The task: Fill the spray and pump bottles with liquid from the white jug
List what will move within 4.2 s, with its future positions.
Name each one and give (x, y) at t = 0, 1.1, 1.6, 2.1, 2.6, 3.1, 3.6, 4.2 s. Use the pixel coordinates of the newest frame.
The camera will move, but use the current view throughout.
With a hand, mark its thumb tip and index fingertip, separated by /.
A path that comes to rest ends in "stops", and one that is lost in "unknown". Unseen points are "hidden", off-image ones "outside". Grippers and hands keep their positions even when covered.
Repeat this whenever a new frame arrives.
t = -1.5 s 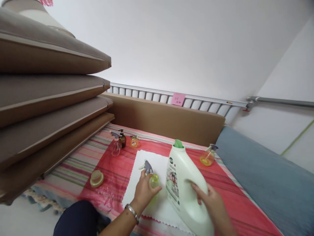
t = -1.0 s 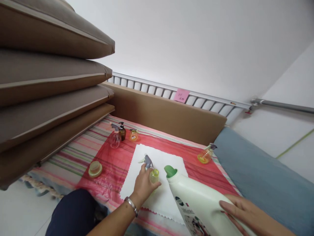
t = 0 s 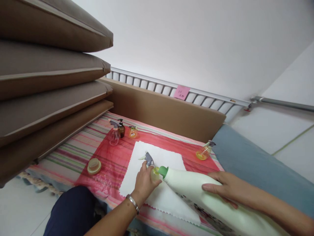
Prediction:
right hand: (203, 184)/(208, 191) (201, 181)/(206, 185) stops

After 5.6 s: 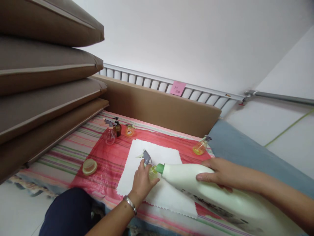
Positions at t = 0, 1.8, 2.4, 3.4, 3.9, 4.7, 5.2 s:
white jug with green spout: (217, 197) hidden (189, 156) (181, 156) stops
yellow spray bottle: (153, 173) (151, 174) (146, 176) (154, 182) (152, 178) stops
gray spray head with pale yellow trigger: (146, 157) (144, 156) (141, 155) (149, 158) (200, 151) (158, 163) (156, 164)
left hand: (157, 179)/(153, 166) (155, 177)/(151, 165) (150, 172)/(146, 163) (160, 191)/(157, 172) (158, 185)/(153, 169) stops

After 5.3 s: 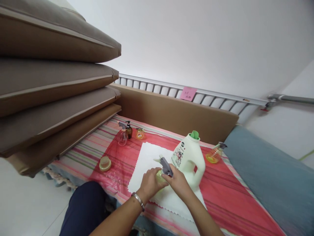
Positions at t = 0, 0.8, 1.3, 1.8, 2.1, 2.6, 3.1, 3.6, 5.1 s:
right hand: (164, 173)/(163, 169) (164, 174)/(164, 169) (162, 173)/(163, 167) (168, 181)/(168, 176) (174, 174)/(174, 166) (168, 168)/(167, 169) stops

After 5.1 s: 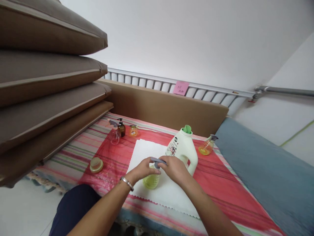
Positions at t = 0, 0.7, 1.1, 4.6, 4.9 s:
yellow spray bottle: (152, 178) (152, 178) (152, 179) (214, 155) (214, 155)
gray spray head with pale yellow trigger: (158, 161) (157, 161) (156, 162) hidden (223, 144)
left hand: (160, 172)/(160, 164) (161, 173)/(162, 167) (158, 174)/(160, 166) (144, 180)/(145, 169) (121, 149)/(118, 141)

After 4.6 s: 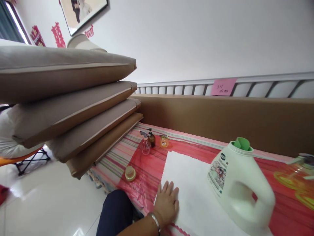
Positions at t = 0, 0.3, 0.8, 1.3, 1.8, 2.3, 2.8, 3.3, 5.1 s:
pink spray bottle: (145, 147) (145, 147) (146, 145) (185, 194) (188, 207) (193, 204) (193, 202) (189, 207) (192, 192)
gray spray head with pink trigger: (144, 134) (144, 134) (144, 133) (179, 165) (198, 179) (193, 177) (199, 171) (191, 171) (191, 177)
left hand: (180, 203)/(180, 189) (152, 160)/(149, 152) (150, 135)/(149, 137) (185, 181)/(184, 173) (195, 190)/(199, 184) (200, 191)/(199, 180) (188, 183)/(187, 168) (197, 189)/(193, 170) (195, 184)/(192, 175)

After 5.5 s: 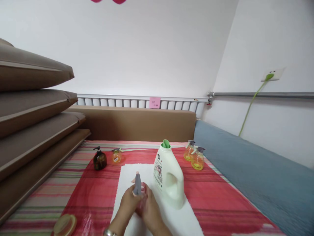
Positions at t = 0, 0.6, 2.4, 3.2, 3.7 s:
white jug with green spout: (169, 174) (169, 174) (188, 204) (189, 203) (189, 201)
gray spray head with pink trigger: (137, 184) (129, 186) hidden (136, 184) (136, 184)
right hand: (136, 208)/(142, 184) (157, 199)/(157, 181) (178, 189)/(190, 195) (175, 186)/(184, 189) (174, 186)/(184, 189)

